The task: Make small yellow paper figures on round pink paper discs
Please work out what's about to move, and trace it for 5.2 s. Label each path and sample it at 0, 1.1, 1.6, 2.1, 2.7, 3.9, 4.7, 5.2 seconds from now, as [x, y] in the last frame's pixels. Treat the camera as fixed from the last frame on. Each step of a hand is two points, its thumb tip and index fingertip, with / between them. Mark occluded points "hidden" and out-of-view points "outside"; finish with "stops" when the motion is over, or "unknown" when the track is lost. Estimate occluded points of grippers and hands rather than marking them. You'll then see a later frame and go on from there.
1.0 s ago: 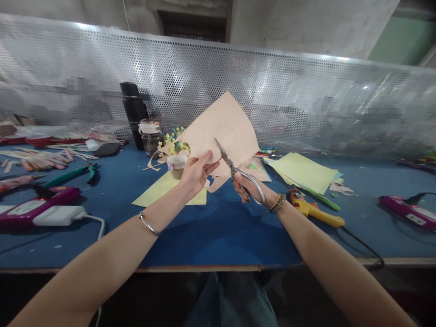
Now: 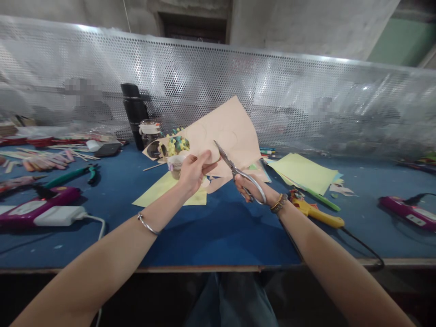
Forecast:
pink paper sheet with round cutouts: [221, 139] [216, 139] [222, 142] [223, 143] [228, 147] [230, 150] stops
left hand: [212, 151]/[213, 154] [212, 151]/[209, 154] [212, 150]/[204, 155] [210, 151]/[205, 154] [216, 156]/[211, 159] [215, 154]/[213, 153] stops

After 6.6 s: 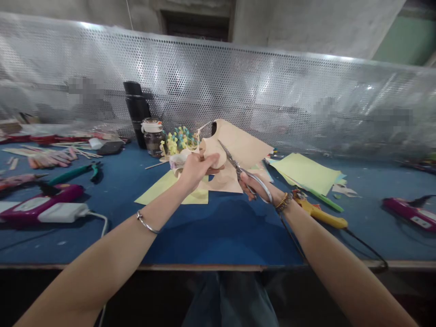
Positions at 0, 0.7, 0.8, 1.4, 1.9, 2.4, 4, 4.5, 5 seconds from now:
pink paper sheet with round cutouts: [235, 153] [235, 154] [235, 154] [234, 156] [233, 156] [232, 159] [229, 168] [226, 168] [225, 169]

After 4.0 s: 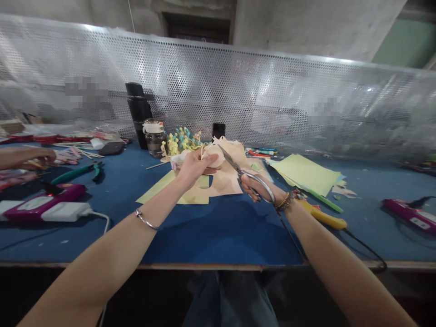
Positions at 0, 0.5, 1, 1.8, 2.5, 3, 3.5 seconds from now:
pink paper sheet with round cutouts: [229, 168] [227, 169] [226, 170] [224, 178] [231, 179] [227, 177] hidden
silver scissors: hidden [243, 173] [241, 175] [243, 181] [250, 188] [249, 184] [248, 181]

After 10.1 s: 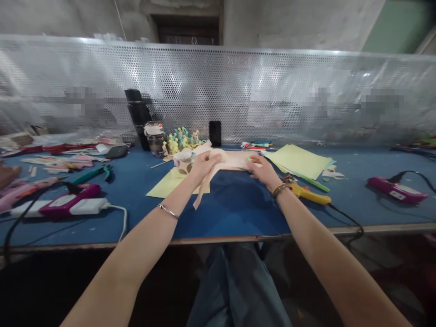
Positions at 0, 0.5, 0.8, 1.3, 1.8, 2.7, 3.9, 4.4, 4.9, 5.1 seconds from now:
pink paper sheet with round cutouts: [226, 163] [227, 175] [231, 174] [234, 173] [233, 172] [250, 144] [233, 161] [234, 160] [228, 159] [226, 164]
silver scissors: [260, 174] [269, 177] stops
round pink paper disc: [217, 156] [210, 156] [212, 160] [203, 144] [211, 149] [221, 159] [232, 183] stops
small plastic cup: [183, 163] [183, 163] [183, 163] [183, 163] [183, 163] [183, 163] [175, 149] [164, 161] stops
narrow yellow paper strip: [165, 185] [165, 185] [165, 185] [165, 185] [165, 185] [165, 185] [165, 185] [165, 185] [173, 184] [189, 165]
left hand: [223, 157]/[219, 163] [214, 155]/[213, 158] [221, 160]/[218, 162] [202, 147]/[199, 149] [205, 148]/[203, 151] [217, 159]/[215, 161] [182, 150]/[167, 138] [176, 155]/[159, 141] [184, 178]/[181, 180] [181, 173]/[178, 176]
right hand: [246, 162]/[247, 158] [254, 164]/[250, 155] [249, 156]/[245, 149] [256, 163]/[260, 156] [261, 160]/[259, 155] [268, 153]/[269, 149] [255, 156]/[258, 151] [255, 154]/[257, 150] [244, 168]/[240, 162] [241, 173]/[240, 167]

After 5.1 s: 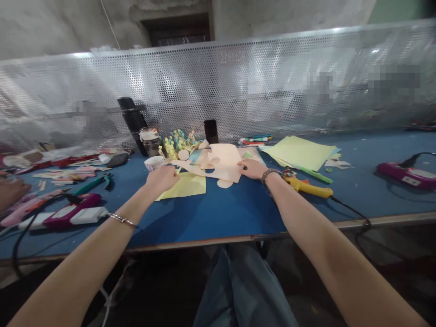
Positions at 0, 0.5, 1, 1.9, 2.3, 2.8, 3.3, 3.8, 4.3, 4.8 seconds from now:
pink paper sheet with round cutouts: [219, 163] [223, 155] [223, 161] stops
narrow yellow paper strip: [183, 168] [216, 163] [209, 169] [211, 169] [215, 168] [212, 194] [227, 209] [227, 204] stops
left hand: [176, 176]/[174, 179] [213, 171]/[212, 173] [214, 176]/[213, 179] [214, 175]/[212, 179] [214, 174]/[212, 177] [209, 205]/[209, 201] [210, 232]/[211, 224] [209, 221]/[209, 226] [206, 216]/[201, 225] [206, 218]/[209, 215]
right hand: [238, 171]/[237, 165] [239, 169]/[238, 165] [247, 171]/[247, 168] [253, 154]/[255, 149] [233, 167]/[231, 157] [242, 192]/[241, 194] [261, 221]/[256, 223] [258, 216]/[259, 221] [255, 213]/[263, 220] [255, 213]/[262, 220]

